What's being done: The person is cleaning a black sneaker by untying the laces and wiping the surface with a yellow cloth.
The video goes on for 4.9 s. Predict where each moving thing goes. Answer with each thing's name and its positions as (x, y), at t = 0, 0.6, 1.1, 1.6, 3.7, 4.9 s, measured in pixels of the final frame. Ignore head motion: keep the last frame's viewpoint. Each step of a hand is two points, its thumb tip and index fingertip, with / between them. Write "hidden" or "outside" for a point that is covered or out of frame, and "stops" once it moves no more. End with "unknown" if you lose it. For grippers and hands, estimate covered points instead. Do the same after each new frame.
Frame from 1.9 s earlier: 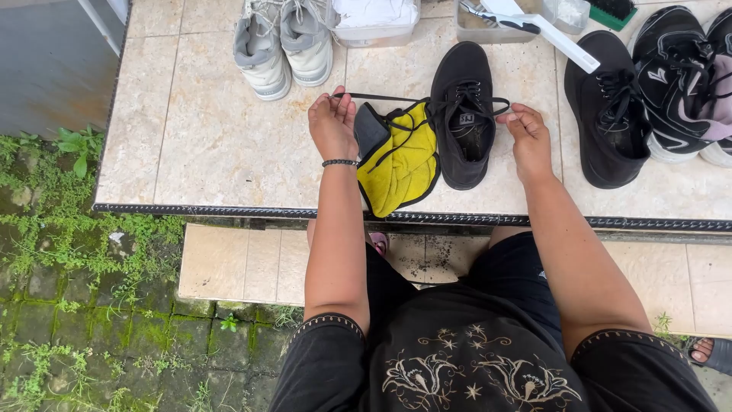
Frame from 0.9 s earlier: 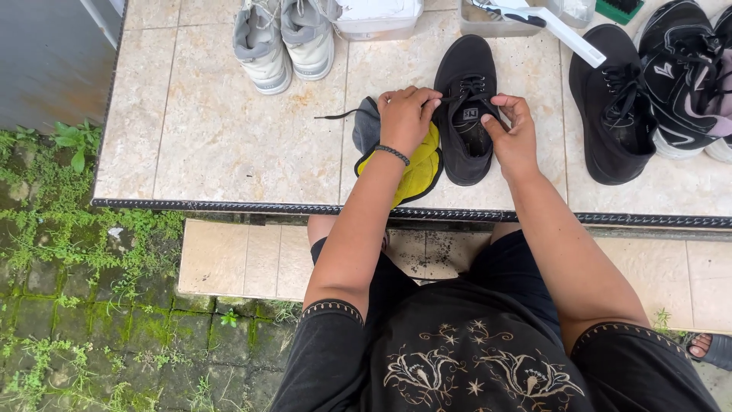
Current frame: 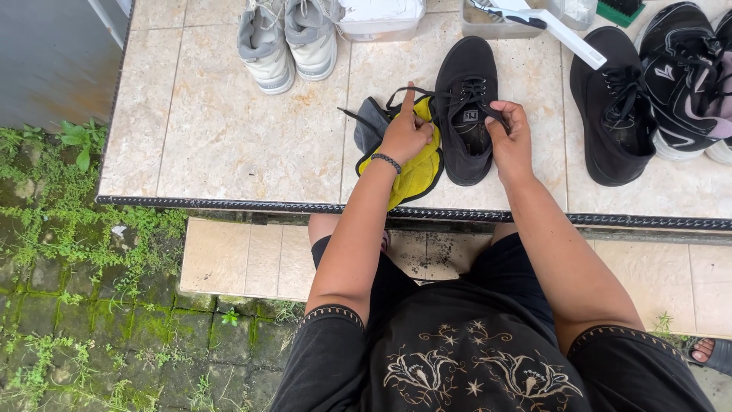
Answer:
black shoelace: (447, 95) (445, 72) (435, 67) (416, 71) (408, 102) (478, 95)
left hand: (427, 128)/(409, 90) (440, 60)/(413, 28) (413, 44)/(403, 25) (341, 28)/(322, 11) (249, 103)/(249, 99) (478, 98)/(479, 96)
right hand: (490, 118)/(492, 107) (490, 120)/(491, 106) (490, 119)/(492, 104) (490, 119)/(492, 105) (713, 100)/(723, 101) (486, 100)/(489, 97)

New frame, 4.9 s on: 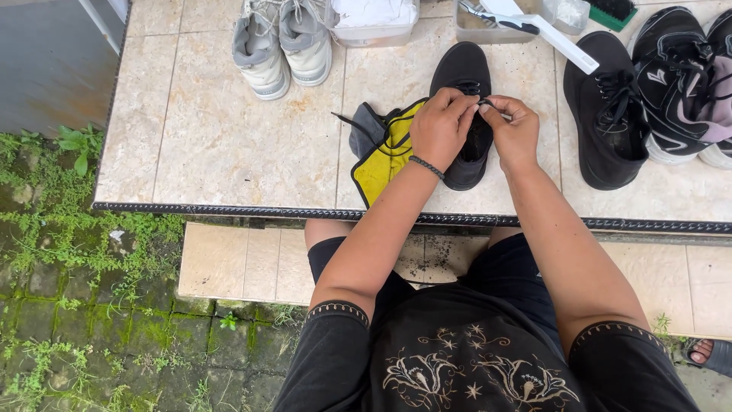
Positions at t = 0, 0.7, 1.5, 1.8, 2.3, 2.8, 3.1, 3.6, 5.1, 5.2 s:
left hand: (473, 101)/(474, 99) (473, 106)/(469, 110) (473, 106)/(470, 108) (462, 109)/(458, 95) (434, 84)/(448, 57) (436, 77)/(444, 67) (439, 86)/(446, 74) (453, 91)/(461, 83) (455, 113)/(450, 104) (453, 113)/(448, 103)
right hand: (482, 103)/(484, 100) (485, 104)/(483, 105) (480, 104)/(482, 99) (501, 98)/(501, 97) (506, 103)/(503, 102) (488, 110)/(489, 114) (531, 98)/(531, 104) (486, 109)/(486, 109) (478, 113)/(485, 102) (479, 112)/(487, 105)

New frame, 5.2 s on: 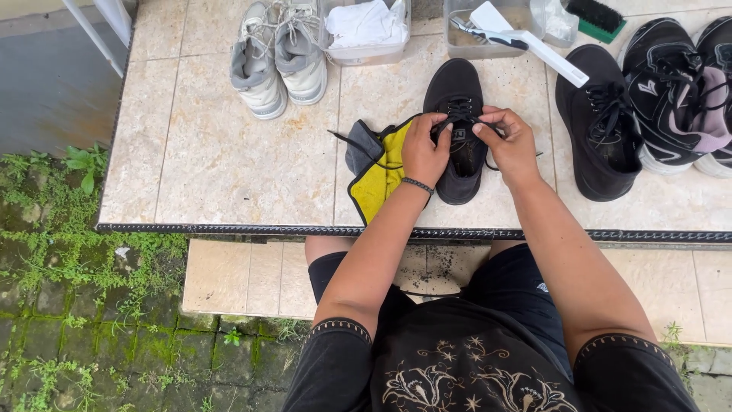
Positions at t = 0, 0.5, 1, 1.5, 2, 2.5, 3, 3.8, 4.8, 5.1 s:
left hand: (448, 127)/(443, 118) (437, 135)/(440, 132) (459, 138)/(458, 130) (463, 122)/(466, 114) (459, 125)/(452, 112) (457, 122)/(444, 114) (454, 131)/(450, 117) (455, 126)/(450, 119) (452, 126)/(442, 115) (428, 131)/(427, 134)
right hand: (474, 126)/(481, 118) (482, 124)/(491, 127) (493, 126)/(493, 129) (472, 139)/(495, 110) (471, 117)/(471, 106) (459, 119)/(465, 109) (457, 125)/(462, 115) (460, 118)/(462, 113) (498, 114)/(498, 103) (495, 126)/(494, 123)

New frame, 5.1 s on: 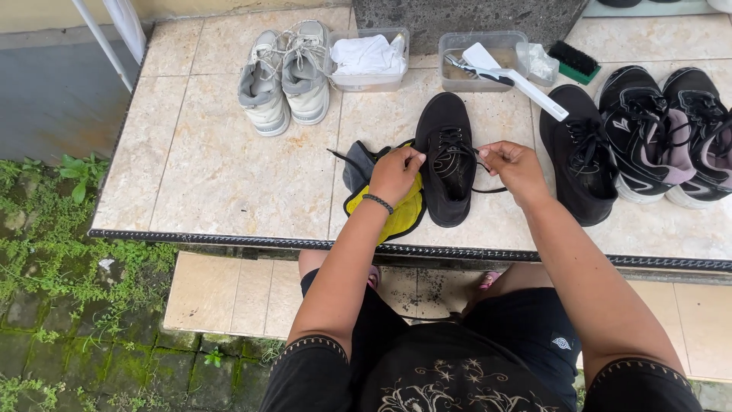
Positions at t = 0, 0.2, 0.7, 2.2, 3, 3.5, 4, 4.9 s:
left hand: (421, 153)/(420, 156) (417, 145)/(417, 153) (431, 127)/(438, 118) (440, 129)/(447, 118) (411, 158)/(410, 145) (400, 166)/(399, 178) (400, 115)/(405, 132) (414, 157)/(419, 167)
right hand: (482, 152)/(481, 149) (488, 144)/(487, 147) (454, 162)/(454, 147) (453, 153)/(455, 149) (494, 166)/(494, 170) (527, 166)/(521, 174) (537, 133)/(530, 146) (525, 130)/(524, 140)

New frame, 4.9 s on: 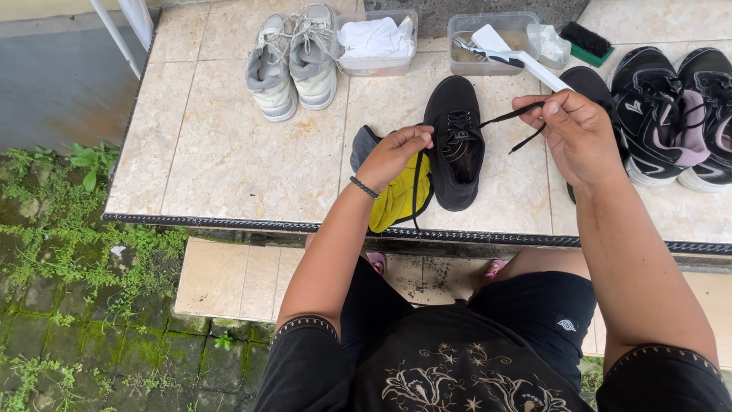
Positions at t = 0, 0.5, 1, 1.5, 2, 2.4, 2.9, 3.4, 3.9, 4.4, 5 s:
black shoelace: (461, 127) (460, 121) (467, 110) (457, 105) (467, 112) (464, 110) (466, 111) (459, 126) stops
left hand: (426, 137)/(431, 148) (403, 56)/(440, 37) (470, 89)/(480, 94) (450, 73)/(462, 79) (467, 79)/(479, 100) (453, 73)/(473, 88) (367, 92)/(384, 97) (323, 126)/(295, 118) (450, 145)/(445, 122) (447, 144)/(441, 135) (432, 134)/(431, 133)
right hand: (543, 106)/(541, 117) (520, 90)/(517, 97) (485, 91)/(480, 81) (482, 109)/(487, 83) (481, 100)/(484, 93) (500, 117)/(510, 107) (591, 98)/(595, 106) (575, 153)/(590, 143) (477, 133)/(475, 123) (480, 128)/(481, 123) (486, 131)/(485, 130)

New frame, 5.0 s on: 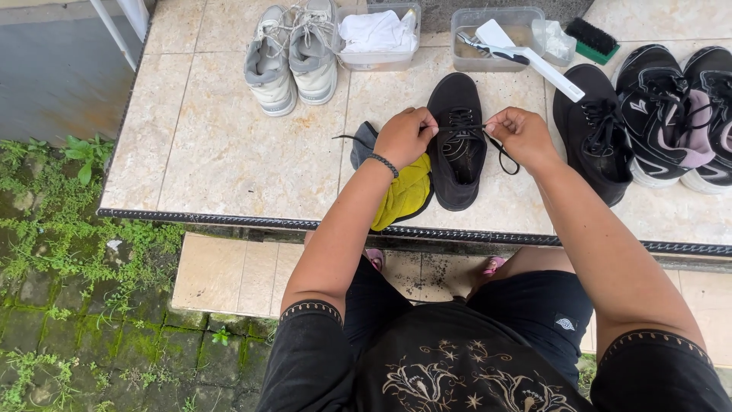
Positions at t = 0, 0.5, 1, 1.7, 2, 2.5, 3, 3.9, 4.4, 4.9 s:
black shoelace: (461, 127) (465, 123) (477, 112) (470, 113) (468, 114) (471, 114) (466, 118) (460, 121) stops
yellow and grey cloth: (398, 183) (398, 183) (398, 183) (398, 183) (398, 183) (398, 183) (398, 183) (398, 183) (400, 178) (379, 144)
left hand: (434, 130)/(434, 129) (442, 109)/(445, 123) (472, 114)/(474, 104) (464, 108)/(463, 95) (461, 119)/(464, 95) (465, 118)/(463, 113) (460, 122)/(453, 121) (428, 127)/(430, 120) (417, 139)/(413, 119) (340, 104)/(340, 93)
right hand: (489, 128)/(488, 126) (495, 120)/(495, 128) (493, 83)/(496, 95) (472, 111)/(475, 102) (473, 114)/(472, 105) (479, 114)/(475, 114) (475, 120)/(475, 112) (500, 116)/(501, 117) (501, 122)/(504, 122) (479, 131)/(491, 110)

